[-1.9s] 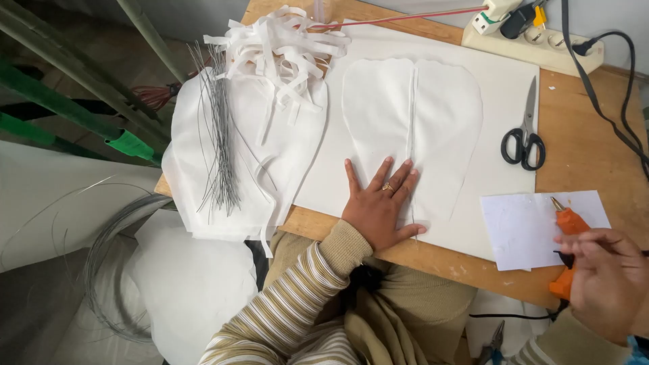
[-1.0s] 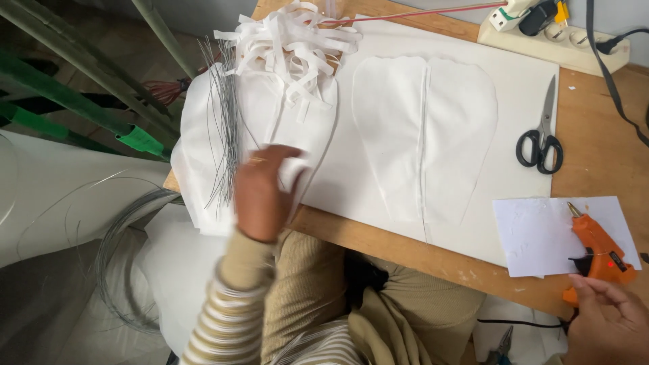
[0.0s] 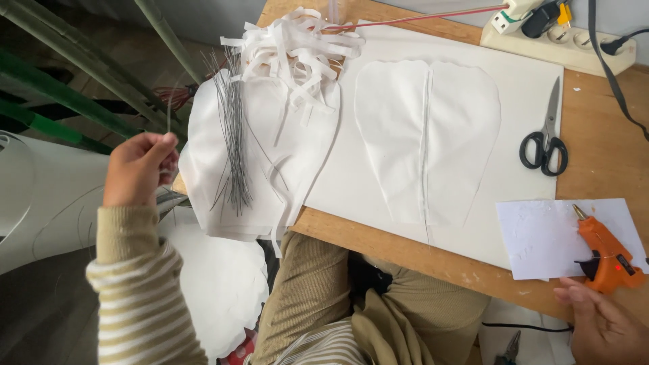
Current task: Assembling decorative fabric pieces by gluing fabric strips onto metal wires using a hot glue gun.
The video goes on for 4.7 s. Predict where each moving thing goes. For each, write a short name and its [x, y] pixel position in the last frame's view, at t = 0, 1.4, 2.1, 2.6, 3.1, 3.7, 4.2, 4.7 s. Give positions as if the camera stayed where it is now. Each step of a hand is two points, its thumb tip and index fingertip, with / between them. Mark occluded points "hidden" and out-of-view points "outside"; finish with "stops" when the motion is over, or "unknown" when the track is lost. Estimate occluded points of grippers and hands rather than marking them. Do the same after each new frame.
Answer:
thin metal wire: [169, 124] [449, 206] [455, 236] [459, 252] [422, 207] [476, 198] [473, 203] [481, 219]
left hand: [172, 136]/[172, 152] [403, 282]/[395, 289] [401, 301]/[392, 306] [398, 308]/[390, 313] [395, 266]/[392, 273] [420, 258]/[424, 268] [407, 287]/[406, 300] [335, 289]/[338, 270]
right hand: [577, 282]/[561, 285] [416, 260]/[423, 260] [478, 213]/[484, 212] [520, 195]/[527, 193] [446, 220]/[432, 190] [464, 212]/[457, 209] [468, 211]/[456, 209] [521, 242]/[509, 246]

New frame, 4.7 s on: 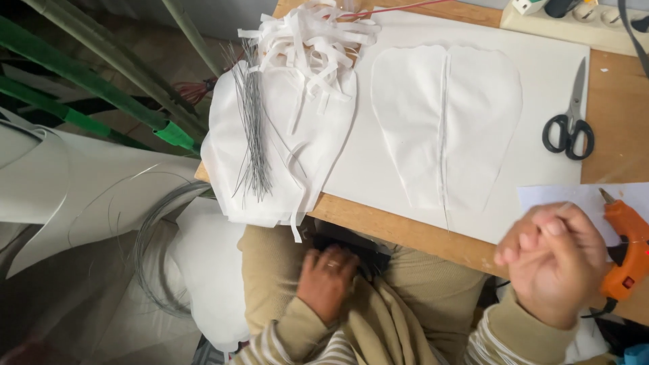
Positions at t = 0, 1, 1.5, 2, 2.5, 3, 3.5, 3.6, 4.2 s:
thin metal wire: [504, 203] [521, 234] [511, 232] [513, 218] [514, 205] [511, 190] [484, 167] [496, 154] [490, 140]
left hand: [354, 277]/[356, 258] [344, 244]/[340, 226] [397, 267]/[397, 265] [382, 276]/[389, 279] [474, 263]/[471, 262] [467, 219]/[466, 232] [446, 211]/[449, 223] [447, 216]/[450, 228] [449, 207]/[451, 218]
right hand: [546, 224]/[534, 228] [506, 258]/[491, 257] [500, 244]/[487, 241] [490, 255]/[484, 251] [505, 222]/[499, 221] [480, 212]/[477, 207] [468, 186]/[471, 180] [487, 162]/[490, 158] [518, 94]/[515, 94]

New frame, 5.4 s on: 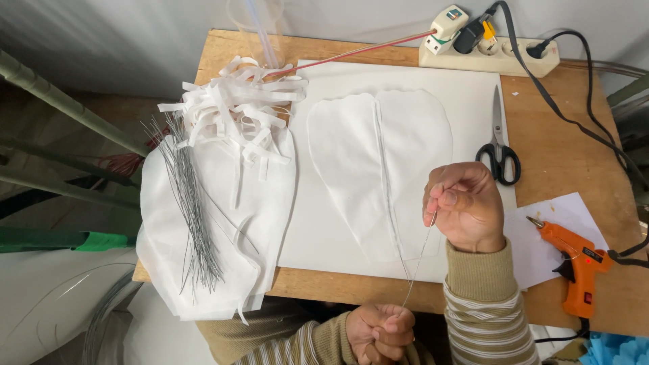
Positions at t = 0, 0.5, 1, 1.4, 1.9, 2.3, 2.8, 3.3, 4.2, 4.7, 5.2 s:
thin metal wire: [428, 235] [429, 228] [448, 211] [455, 212] [418, 219] [436, 192] [440, 195] [426, 195] [421, 194] [422, 193] [417, 189]
left hand: [393, 331]/[386, 327] [400, 313]/[394, 312] [413, 297]/[421, 310] [409, 307]/[419, 326] [405, 286]/[418, 297] [411, 249]/[401, 249] [396, 248]/[392, 204] [386, 165]/[390, 137] [420, 169]/[417, 131] [426, 179]/[418, 143] [428, 181]/[416, 139]
right hand: [440, 197]/[441, 190] [448, 178]/[450, 171] [472, 137]/[469, 135] [486, 127]/[481, 125] [431, 228]/[433, 194] [431, 213]/[433, 188] [439, 222]/[439, 194] [425, 217]/[425, 191] [512, 257]/[515, 252] [561, 273]/[594, 274] [580, 281]/[598, 277]

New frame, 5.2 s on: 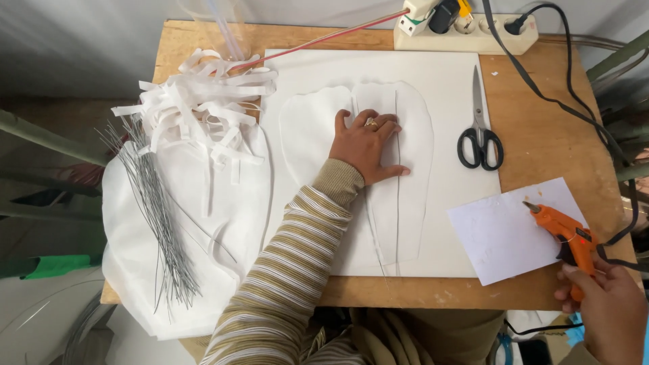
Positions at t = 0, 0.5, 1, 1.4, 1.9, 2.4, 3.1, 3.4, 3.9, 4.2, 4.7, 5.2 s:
orange hot glue gun: [566, 229] [562, 243] [519, 168] [487, 86] [456, 89] [454, 91] stops
right hand: [565, 265]/[582, 259] [556, 282]/[557, 251] [511, 217]/[500, 187] [472, 116]/[466, 111] [457, 96]/[446, 112] [451, 102]/[443, 118] [448, 103]/[441, 121] stops

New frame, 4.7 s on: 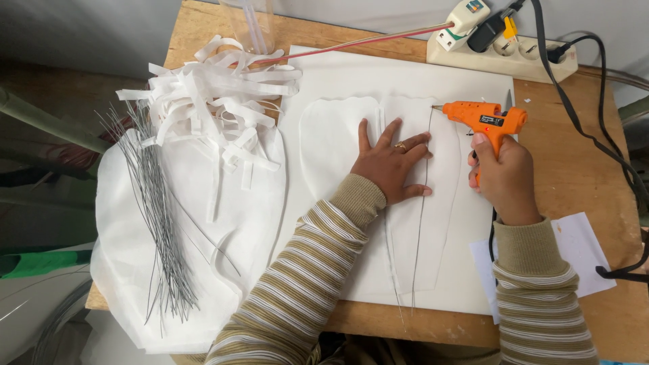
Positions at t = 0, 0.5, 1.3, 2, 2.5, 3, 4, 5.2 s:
orange hot glue gun: [487, 120] [486, 121] [484, 122] [485, 122] [484, 126] [491, 124] [488, 125] [587, 266]
right hand: [480, 134]/[474, 152] [479, 134]/[474, 152] [479, 136]/[475, 153] [479, 137]/[477, 157] [479, 142]/[480, 161] [491, 139]/[479, 140] [486, 139]/[481, 157] [593, 277]/[586, 324]

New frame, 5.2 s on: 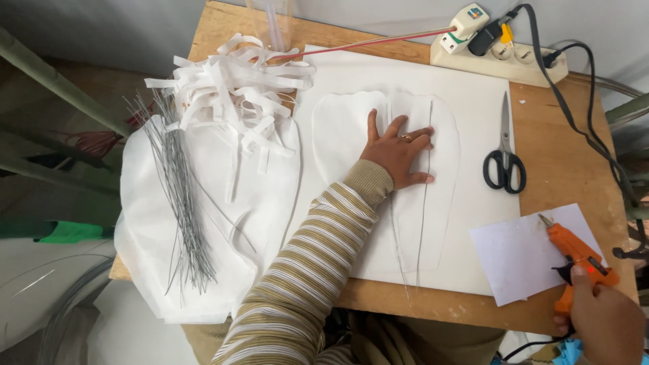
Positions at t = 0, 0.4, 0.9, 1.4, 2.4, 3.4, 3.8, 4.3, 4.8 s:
thin metal wire: [425, 193] [425, 194] [430, 167] [433, 113] [426, 194] [427, 195] [426, 196] stops
narrow white fabric strip: hidden hidden hidden hidden [409, 274] [425, 183] stops
left hand: [434, 180]/[427, 149] [433, 178]/[428, 144] [432, 182]/[424, 152] [411, 123]/[410, 120] [435, 179]/[430, 145] [420, 176]/[424, 148] [420, 175]/[424, 151] [432, 178]/[424, 149] [418, 175]/[427, 150]
right hand: [583, 264]/[578, 310] [438, 194]/[439, 185] [290, 116]/[293, 108] [281, 71]/[280, 77] [524, 269]/[544, 286] [450, 109]/[445, 106] [444, 101]/[447, 85] [453, 93]/[449, 85] [440, 118]/[435, 106]

